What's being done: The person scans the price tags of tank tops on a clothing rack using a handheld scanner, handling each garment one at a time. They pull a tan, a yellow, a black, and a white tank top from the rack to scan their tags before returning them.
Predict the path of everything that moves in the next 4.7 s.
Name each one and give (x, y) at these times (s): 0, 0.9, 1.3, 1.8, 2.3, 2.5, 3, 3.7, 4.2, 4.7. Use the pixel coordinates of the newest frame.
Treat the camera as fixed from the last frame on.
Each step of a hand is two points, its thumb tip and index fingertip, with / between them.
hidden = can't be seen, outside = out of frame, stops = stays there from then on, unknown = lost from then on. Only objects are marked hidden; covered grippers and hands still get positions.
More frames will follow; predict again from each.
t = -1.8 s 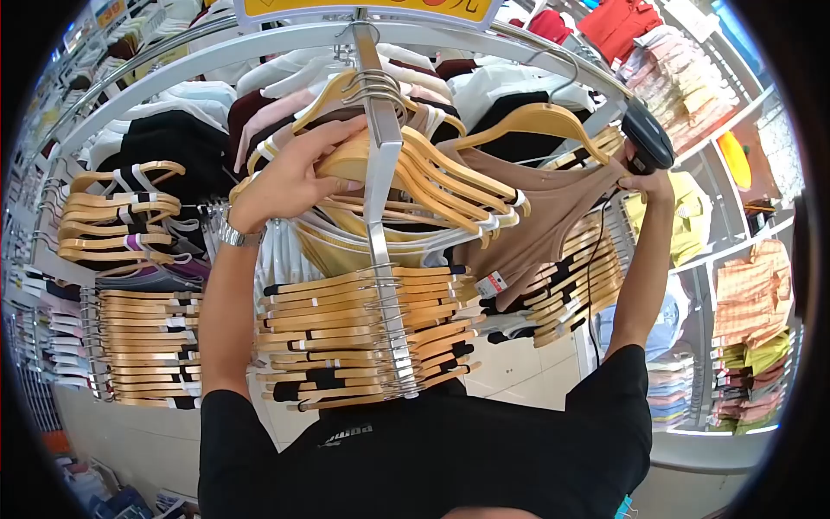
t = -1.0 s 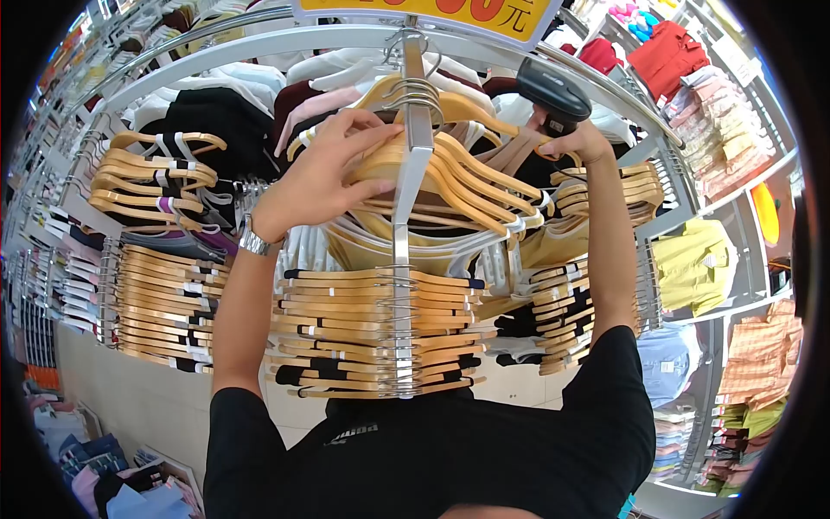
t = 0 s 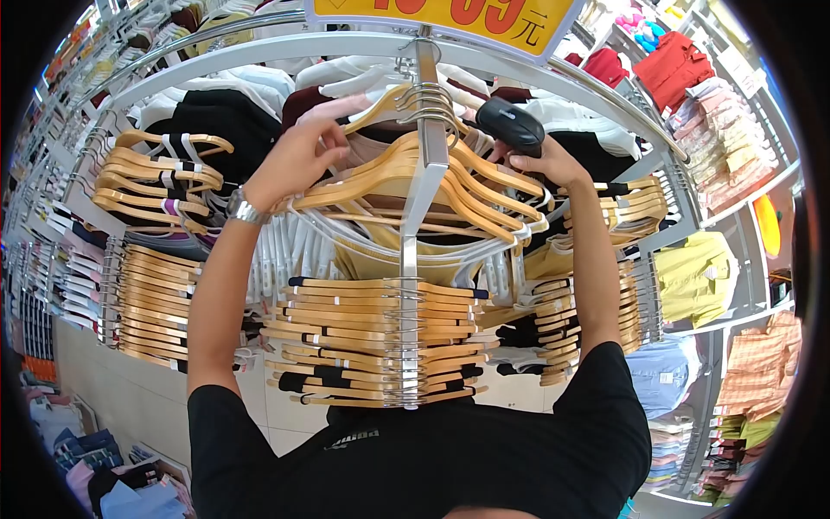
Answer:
black handheld barcode scanner: (511, 127) (518, 152) (559, 171) (619, 201) (669, 235) (685, 242) (766, 325) (712, 475) outside outside
tan tank top: (367, 151) (378, 141) (510, 193) (535, 201) (543, 200) (557, 205) (613, 229) (596, 374) (575, 446) (546, 499)
yellow tank top with white trim: hidden hidden hidden hidden (470, 118) (497, 120) (565, 176) (640, 262) (506, 477) (525, 453)
wooden hanger: hidden (465, 108) (479, 118) (527, 112) (598, 118) (623, 122) (781, 187) (755, 355) (710, 435) (655, 469)
bunch of wooden hangers with tank tops: (428, 175) (432, 181) (440, 190) (435, 182) (437, 182) (437, 182) (436, 183) (475, 264) (515, 345) (515, 345)
left hand: (347, 152)/(342, 139) (370, 117)/(369, 107) (383, 108)/(382, 96) (528, 269)/(531, 248) (493, 266)/(507, 216) (481, 242)/(503, 218) (476, 232)/(502, 218) (511, 336)/(568, 282) (544, 410)/(577, 360) (502, 475)/(519, 449)
right hand: (510, 165)/(500, 145) (509, 197)/(510, 171) (532, 212)/(541, 190) (578, 229)/(593, 204) (620, 249)/(637, 228) (640, 254)/(657, 233) (728, 306)/(755, 299) (680, 458)/(717, 444) (640, 505)/(671, 498) outside

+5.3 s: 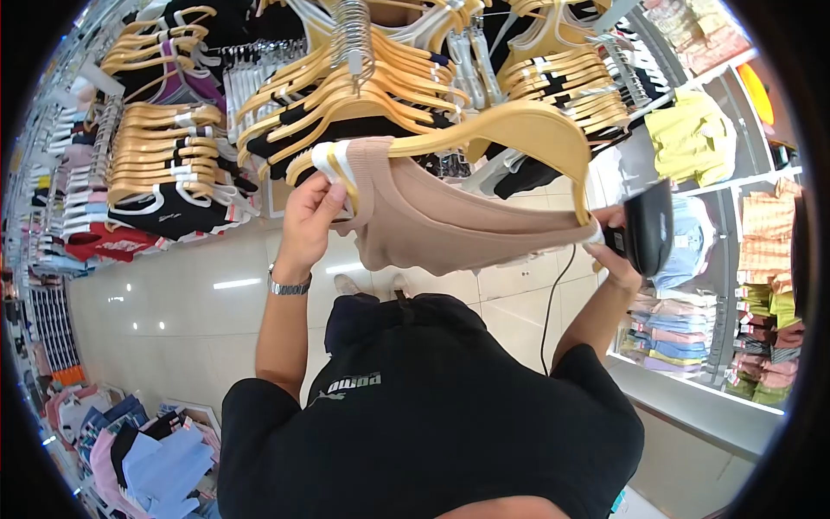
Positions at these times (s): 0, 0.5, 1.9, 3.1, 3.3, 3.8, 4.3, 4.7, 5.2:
black handheld barcode scanner: (645, 230) (503, 139) (471, 117) (466, 229) (471, 244) (460, 258) (478, 254) (474, 267) (441, 320)
tan tank top: (441, 223) (368, 211) (366, 192) (370, 202) (380, 215) (371, 240) (379, 254) (371, 262) (374, 276)
yellow tank top with white trim: (340, 175) (276, 197) (294, 182) hidden hidden hidden hidden hidden hidden
wooden hanger: (534, 130) (366, 121) (359, 116) stops
left hand: (336, 186)/(354, 177) (296, 196)/(296, 181) (325, 203)/(321, 195) (367, 191)/(382, 191) (371, 210)/(390, 209) (309, 277)/(333, 266) (306, 281)/(311, 277) (294, 291)/(309, 289) (333, 327)/(345, 322)
right hand: (586, 252)/(612, 221) (474, 191)/(476, 155) (455, 162)/(454, 138) (462, 260)/(457, 237) (465, 274)/(455, 251) (458, 290)/(439, 254) (465, 285)/(461, 249) (462, 298)/(454, 266) (435, 348)/(424, 323)

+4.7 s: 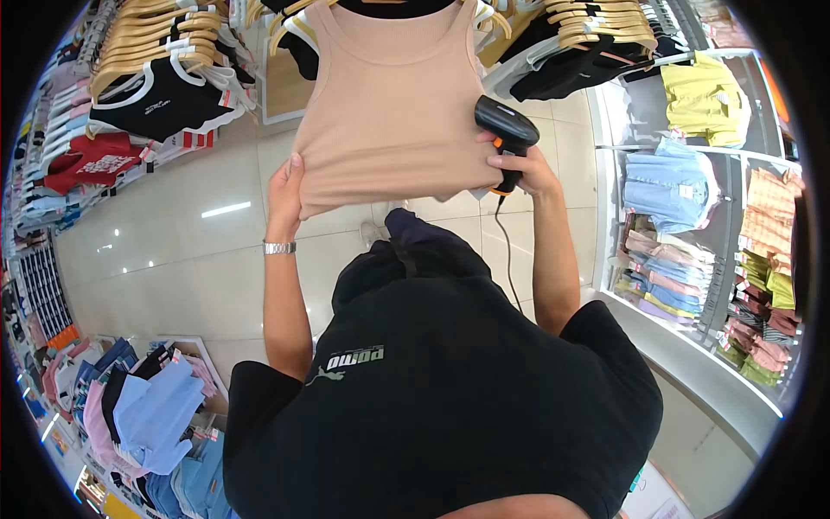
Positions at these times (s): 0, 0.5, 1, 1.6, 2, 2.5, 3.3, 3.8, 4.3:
black handheld barcode scanner: (508, 131) (469, 189) (492, 174) (514, 160) (454, 151) (494, 115) (478, 106) (466, 105) (513, 39)
tan tank top: (392, 119) (392, 143) (384, 153) (388, 148) (409, 95) (422, 58) (421, 49) (421, 41) (429, 34)
yellow tank top with white trim: hidden hidden hidden hidden (342, 73) (342, 73) (352, 86) (349, 87) (363, 95)
left hand: (297, 156)/(313, 158) (338, 201)/(352, 198) (297, 196)/(309, 192) (280, 192)/(290, 190) (411, 204)/(412, 187) (362, 129)/(357, 120) (358, 108)/(339, 99) (363, 107)/(357, 104) (366, 135)/(368, 123)
right hand: (494, 163)/(485, 131) (460, 221)/(448, 194) (477, 203)/(477, 186) (500, 190)/(498, 171) (441, 166)/(444, 170) (479, 148)/(479, 127) (480, 133)/(473, 119) (479, 137)/(469, 124) (499, 65)/(493, 40)

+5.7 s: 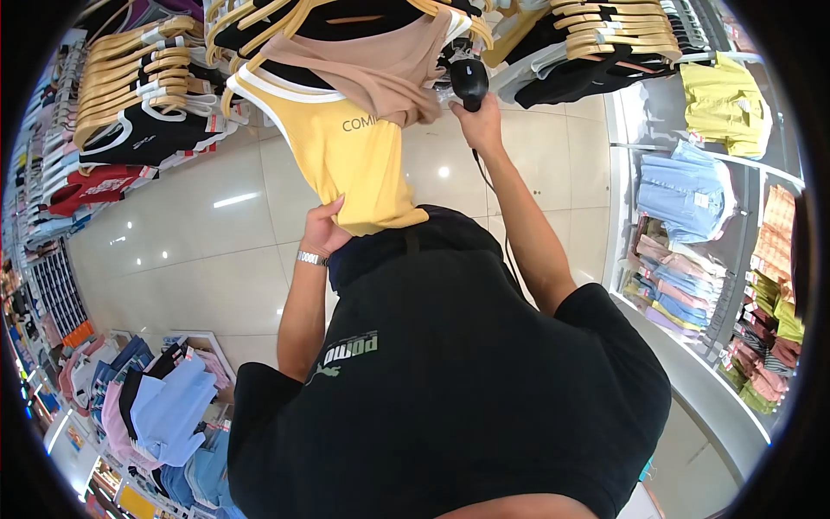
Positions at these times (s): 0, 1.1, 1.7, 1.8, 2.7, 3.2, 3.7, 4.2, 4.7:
black handheld barcode scanner: (468, 83) (447, 147) (506, 127) (510, 121) (456, 173) (489, 135) (434, 148) (423, 150) (449, 124)
tan tank top: (383, 71) (382, 61) (382, 61) (382, 61) (382, 61) (382, 61) (382, 61) (375, 55) (386, 61)
yellow tank top with white trim: (353, 156) (364, 160) (372, 151) (373, 148) (371, 164) (372, 157) (355, 135) (347, 94) (368, 113)
left hand: (339, 197)/(361, 181) (318, 191)/(336, 181) (275, 173)/(283, 171) (274, 173)/(281, 169) (330, 225)/(336, 222) (276, 200)/(284, 204) (316, 183)/(312, 183) (302, 38)/(282, 22) (318, 50)/(320, 49)
right hand: (453, 104)/(466, 95) (444, 165)/(430, 155) (493, 140)/(483, 119) (498, 136)/(487, 117) (463, 203)/(450, 192) (485, 156)/(481, 149) (438, 174)/(428, 161) (427, 176)/(433, 163) (440, 155)/(438, 143)

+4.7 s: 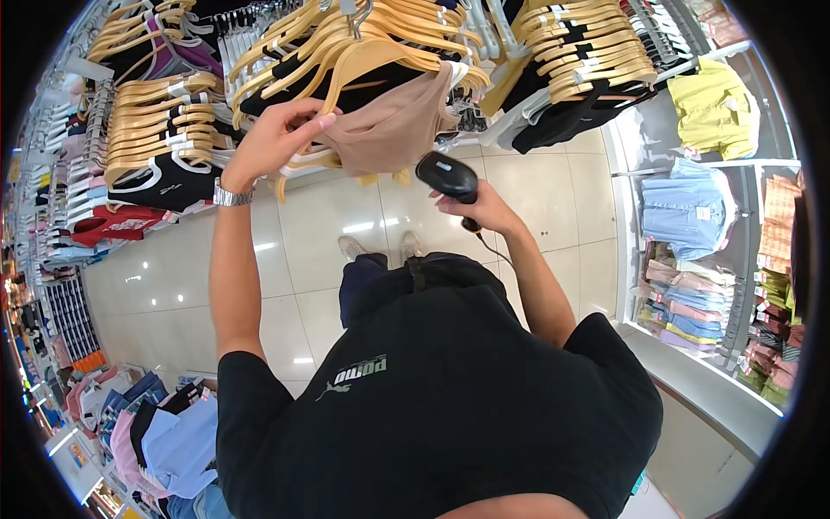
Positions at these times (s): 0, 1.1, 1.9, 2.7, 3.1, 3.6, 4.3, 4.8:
black handheld barcode scanner: (449, 179) (583, 236) (593, 189) (511, 92) (520, 111) (443, 145) (428, 145) (467, 165)
tan tank top: (389, 127) (515, 203) (442, 217) (392, 121) (379, 107) (379, 117) stops
yellow tank top with white trim: (376, 178) (485, 192) (433, 239) (385, 156) (377, 147) (383, 143) (373, 151) (378, 182)
wooden hanger: (370, 54) (543, 200) (450, 175) (363, 62) stops
left hand: (332, 121)/(333, 119) (513, 246)/(515, 228) (381, 195)/(363, 191) (308, 117)/(297, 128) (283, 126)/(277, 118) (339, 157)/(316, 145) (325, 191)/(332, 192) (303, 204)/(324, 202)
right hand: (442, 208)/(440, 197) (560, 277)/(549, 214) (579, 234)/(544, 174) (498, 114)/(491, 96) (504, 122)/(500, 104) (439, 171)/(441, 142) (422, 169)/(430, 162) (455, 178)/(446, 160)

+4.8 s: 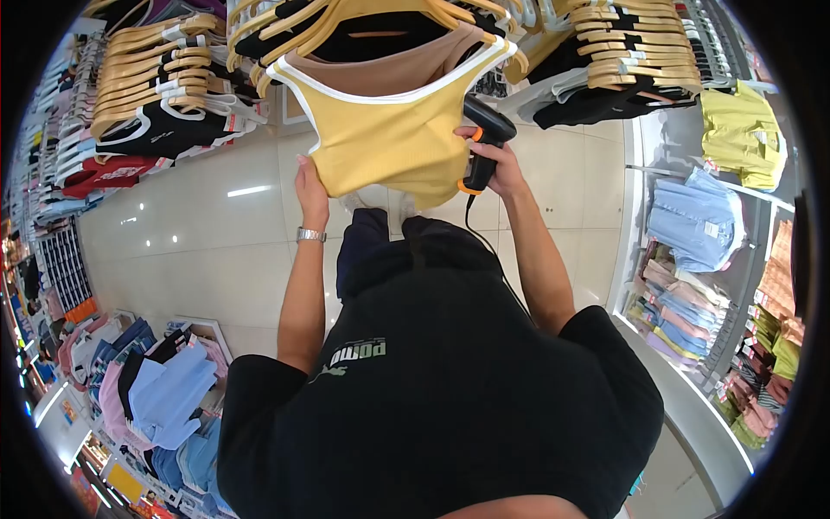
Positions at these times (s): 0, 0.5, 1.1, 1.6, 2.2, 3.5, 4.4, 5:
black handheld barcode scanner: (486, 135) (490, 175) (489, 203) (524, 211) (491, 200) (456, 242) (499, 252) (492, 238)
yellow tank top with white trim: (386, 140) (388, 159) (379, 193) (388, 197) (388, 196) (388, 201) (389, 218) (392, 214)
left hand: (301, 157)/(324, 156) (357, 203)/(365, 193) (333, 229)/(340, 225) (298, 230)/(311, 222) (361, 271)/(362, 257) (366, 297)/(382, 267) (322, 271)/(329, 267) (337, 271)/(344, 267)
right hand: (472, 148)/(464, 126) (486, 195)/(471, 184) (480, 226)/(465, 182) (511, 226)/(502, 195) (474, 227)/(472, 190) (445, 255)/(434, 238) (487, 264)/(481, 250) (478, 252)/(478, 237)

